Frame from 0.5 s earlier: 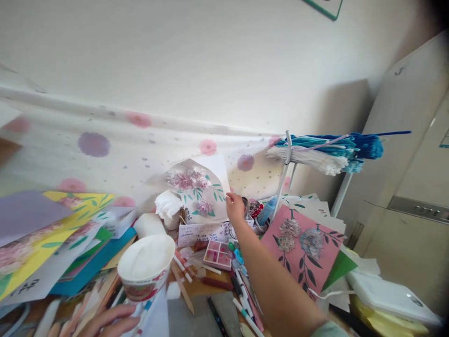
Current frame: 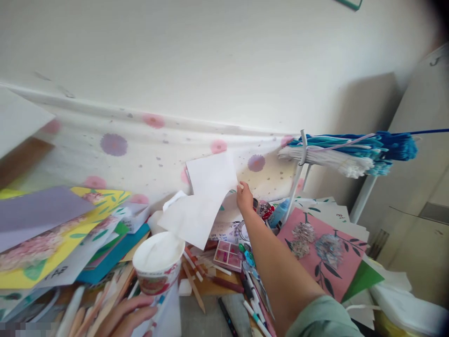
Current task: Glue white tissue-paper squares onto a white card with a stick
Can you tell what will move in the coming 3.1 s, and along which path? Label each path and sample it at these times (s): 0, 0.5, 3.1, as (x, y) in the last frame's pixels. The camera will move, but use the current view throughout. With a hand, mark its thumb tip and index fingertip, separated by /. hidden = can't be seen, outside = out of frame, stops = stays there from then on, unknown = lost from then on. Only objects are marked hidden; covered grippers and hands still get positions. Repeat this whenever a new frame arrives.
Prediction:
white sheet with pink flower painting: (192, 217) (181, 216) (69, 241)
blank white card: (212, 175) (206, 175) (287, 320)
right hand: (236, 187)/(238, 185) (223, 191)/(225, 187) (342, 336)/(341, 312)

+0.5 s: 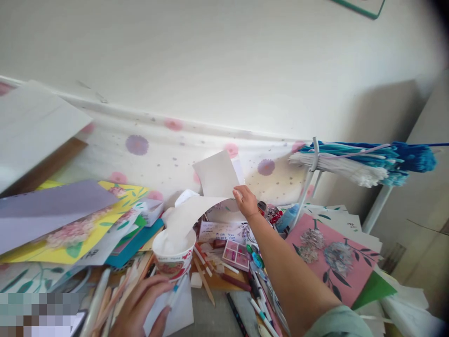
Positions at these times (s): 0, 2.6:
white sheet with pink flower painting: (191, 213) (103, 226)
blank white card: (217, 176) (294, 319)
left hand: (166, 304)/(171, 287) (48, 255)/(42, 274)
right hand: (233, 192)/(234, 188) (346, 333)/(346, 313)

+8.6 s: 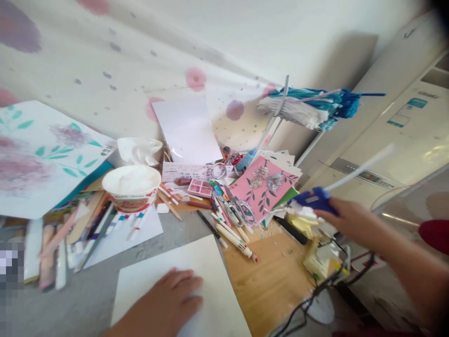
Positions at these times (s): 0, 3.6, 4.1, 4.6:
blank white card: (179, 295) outside stops
blue hot glue gun: (317, 200) outside (303, 325) outside

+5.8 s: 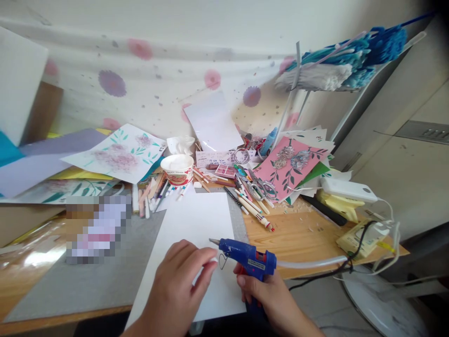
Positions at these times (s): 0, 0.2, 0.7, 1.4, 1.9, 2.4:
blue hot glue gun: (249, 259) (244, 265) (253, 267) (243, 280) (239, 280) (238, 283)
right hand: (236, 277)/(235, 274) (231, 282)/(231, 273) (239, 290)/(237, 281) (238, 318)/(234, 318) (237, 314)/(233, 315) (231, 319)/(228, 305)

